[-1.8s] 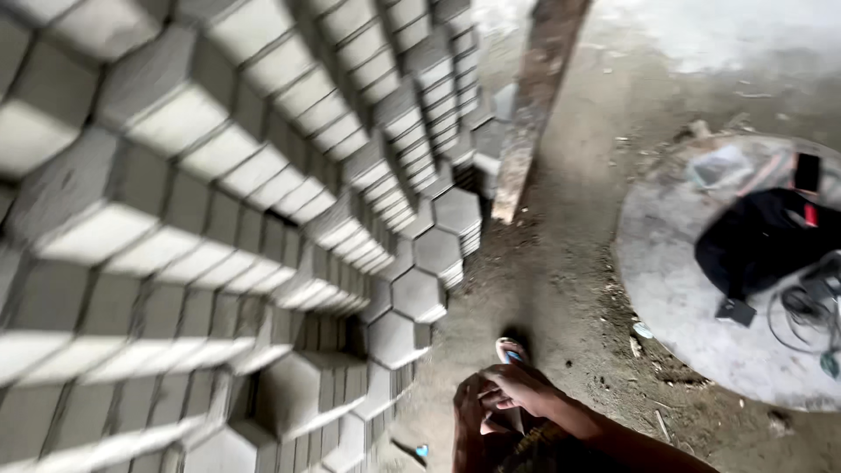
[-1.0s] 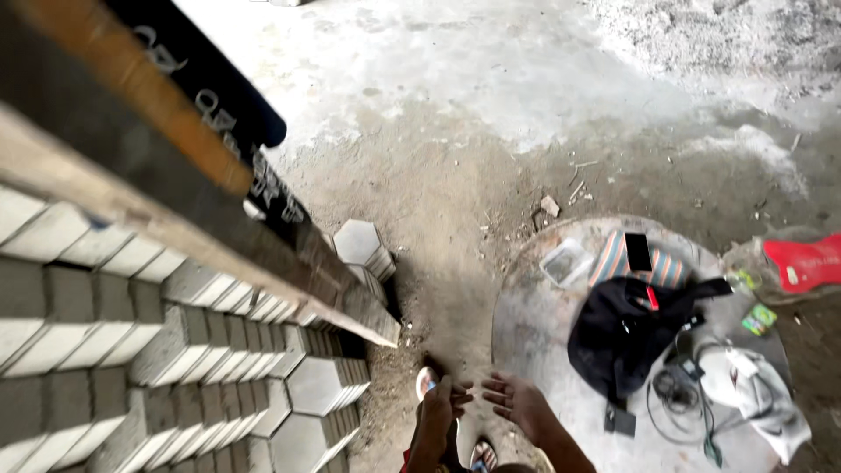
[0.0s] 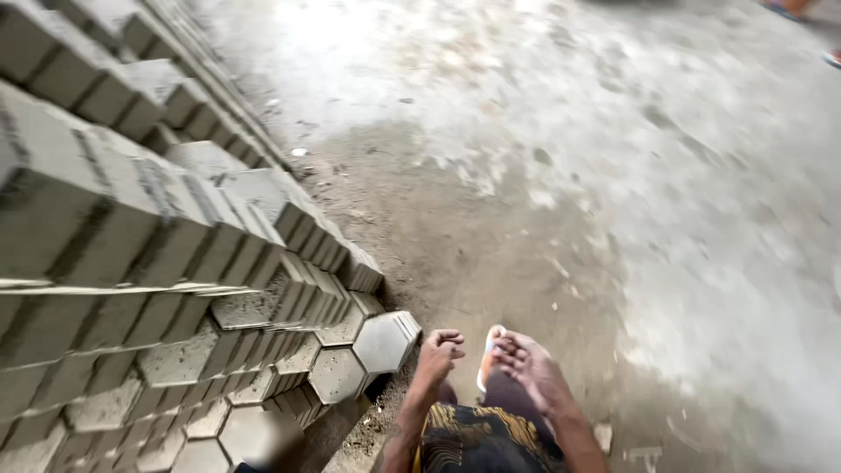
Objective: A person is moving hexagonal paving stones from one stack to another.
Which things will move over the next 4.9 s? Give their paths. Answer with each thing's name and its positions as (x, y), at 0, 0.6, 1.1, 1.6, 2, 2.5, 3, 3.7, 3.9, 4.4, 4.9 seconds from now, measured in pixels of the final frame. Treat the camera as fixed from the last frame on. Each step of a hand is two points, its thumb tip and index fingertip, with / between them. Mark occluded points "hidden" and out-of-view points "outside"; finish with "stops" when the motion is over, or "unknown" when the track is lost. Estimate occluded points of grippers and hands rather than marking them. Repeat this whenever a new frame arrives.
left hand: (454, 342)/(462, 336) (399, 189)/(395, 192) outside/(287, 0) outside outside outside outside outside outside outside outside
right hand: (519, 337)/(503, 336) (425, 166)/(417, 164) (322, 22)/(315, 42) outside outside outside outside outside outside outside outside

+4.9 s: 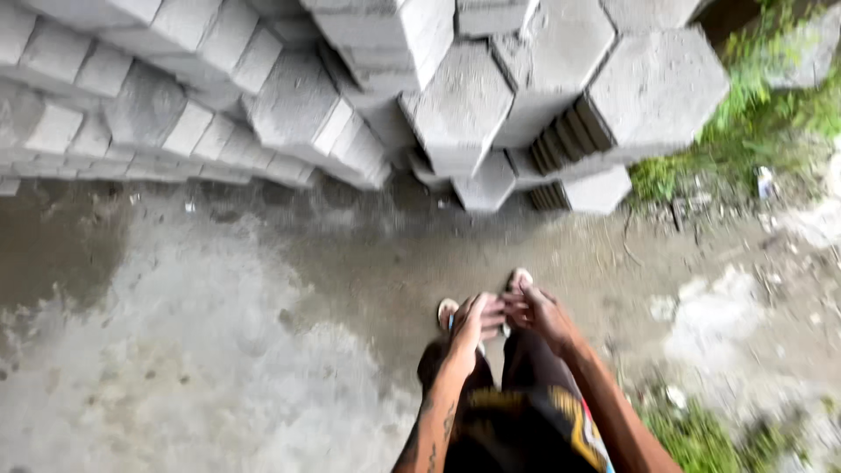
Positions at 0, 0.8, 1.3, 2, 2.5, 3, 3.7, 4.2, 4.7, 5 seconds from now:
gray hexagonal paving stone: (485, 183) (485, 183) (485, 183) (488, 200) (484, 207) (487, 210) (487, 200) stops
left hand: (487, 292)/(497, 297) (447, 181)/(447, 188) (443, 181)/(445, 195) (461, 220)/(457, 199) (454, 217)/(452, 201) (438, 226)/(428, 199) (439, 202)/(428, 196) (453, 223)/(449, 210) (444, 209)/(435, 196) (446, 207)/(429, 198)
right hand: (520, 280)/(509, 290) (531, 211)/(524, 220) (538, 205)/(528, 218) (523, 211)/(518, 196) (512, 216)/(509, 204) (509, 222)/(527, 204) (507, 211)/(522, 205) (520, 207)/(536, 200) (501, 219)/(519, 208) (512, 206)/(514, 206)

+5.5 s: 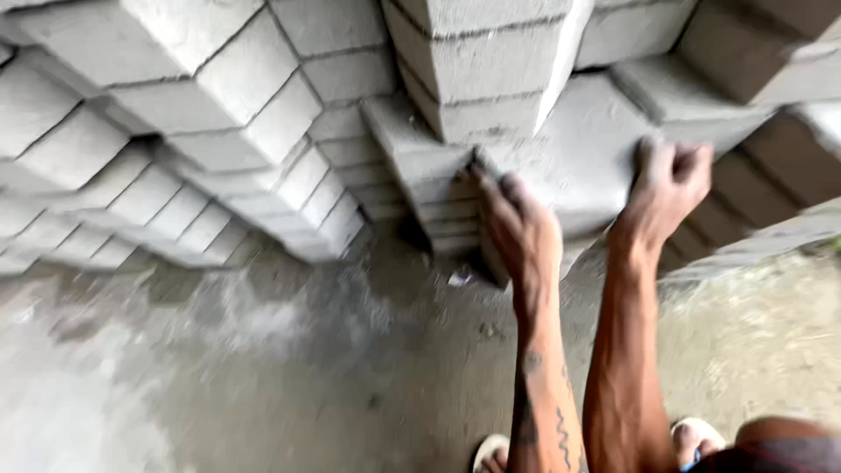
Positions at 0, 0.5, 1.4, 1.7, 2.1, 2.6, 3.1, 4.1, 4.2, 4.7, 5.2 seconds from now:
gray hexagonal paving stone: (572, 160) (574, 183) (594, 187) (591, 180) (586, 177) (584, 203) (589, 184) (585, 215) (605, 230) (668, 277) (553, 311)
left hand: (502, 184)/(474, 167) (444, 164)/(391, 155) (431, 99)/(410, 77) (439, 87)/(416, 60) (432, 84)/(425, 66) (520, 171)/(502, 199) (527, 185)/(507, 218) (516, 186)/(482, 193) (526, 198)/(477, 208) (614, 205)/(555, 224) (466, 277)/(493, 279)
right hand: (659, 150)/(661, 165) (667, 177)/(662, 165) (666, 175)/(662, 142) (665, 178)/(657, 142) (641, 173)/(658, 153) (643, 192)/(658, 221) (629, 200)/(645, 205) (639, 213)/(644, 218) (672, 238)/(672, 244) (725, 272)/(696, 268) (613, 327)/(599, 275)

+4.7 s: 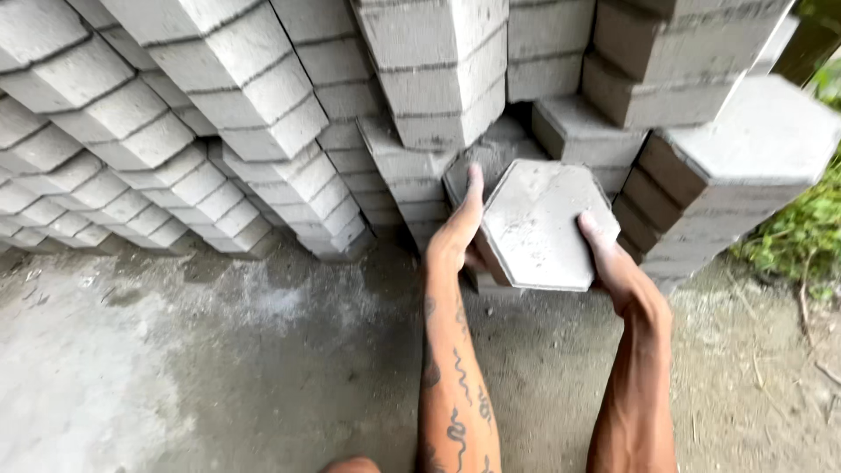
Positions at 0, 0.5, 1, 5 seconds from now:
gray hexagonal paving stone: (547, 225) (476, 259) (472, 355) outside
left hand: (480, 152)/(478, 191) (410, 224)/(442, 242) (430, 335)/(425, 371) unknown
right hand: (572, 213)/(588, 234) (502, 257)/(516, 237) (483, 316)/(503, 352) outside

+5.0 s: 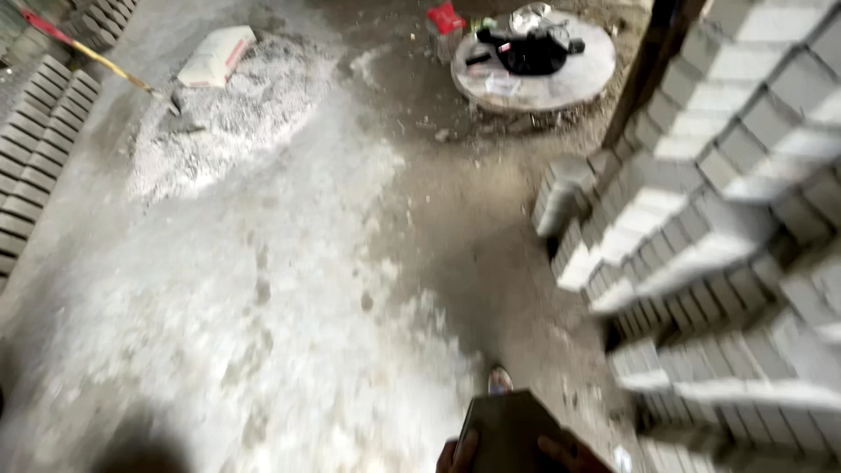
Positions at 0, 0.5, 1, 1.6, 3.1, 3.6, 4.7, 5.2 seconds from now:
gray hexagonal paving stone: (513, 434) (452, 249) (443, 131) (501, 54) outside outside outside outside
right hand: (539, 432)/(553, 428) (469, 220)/(488, 242) (456, 106)/(455, 121) (519, 28)/(519, 46) outside outside outside outside

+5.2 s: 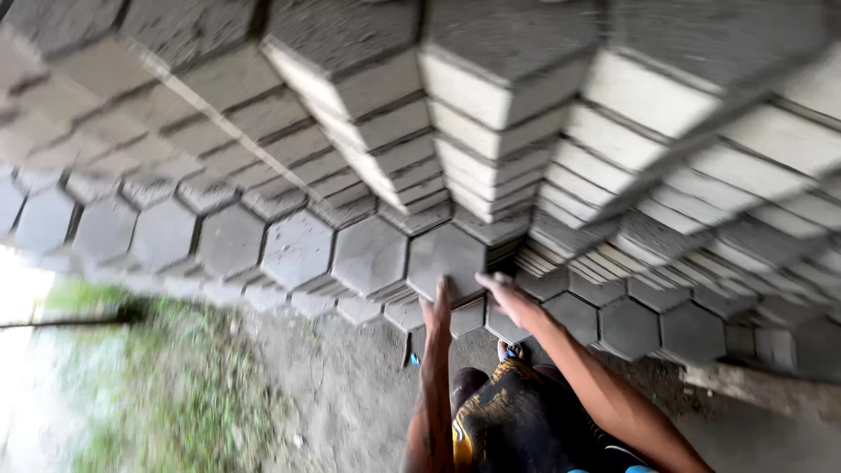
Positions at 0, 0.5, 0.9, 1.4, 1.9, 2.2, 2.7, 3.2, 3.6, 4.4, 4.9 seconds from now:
left hand: (445, 270)/(435, 278) (602, 453)/(579, 425) outside outside outside outside outside outside outside outside outside
right hand: (468, 268)/(495, 273) (615, 454)/(600, 461) outside outside outside outside outside outside outside outside outside

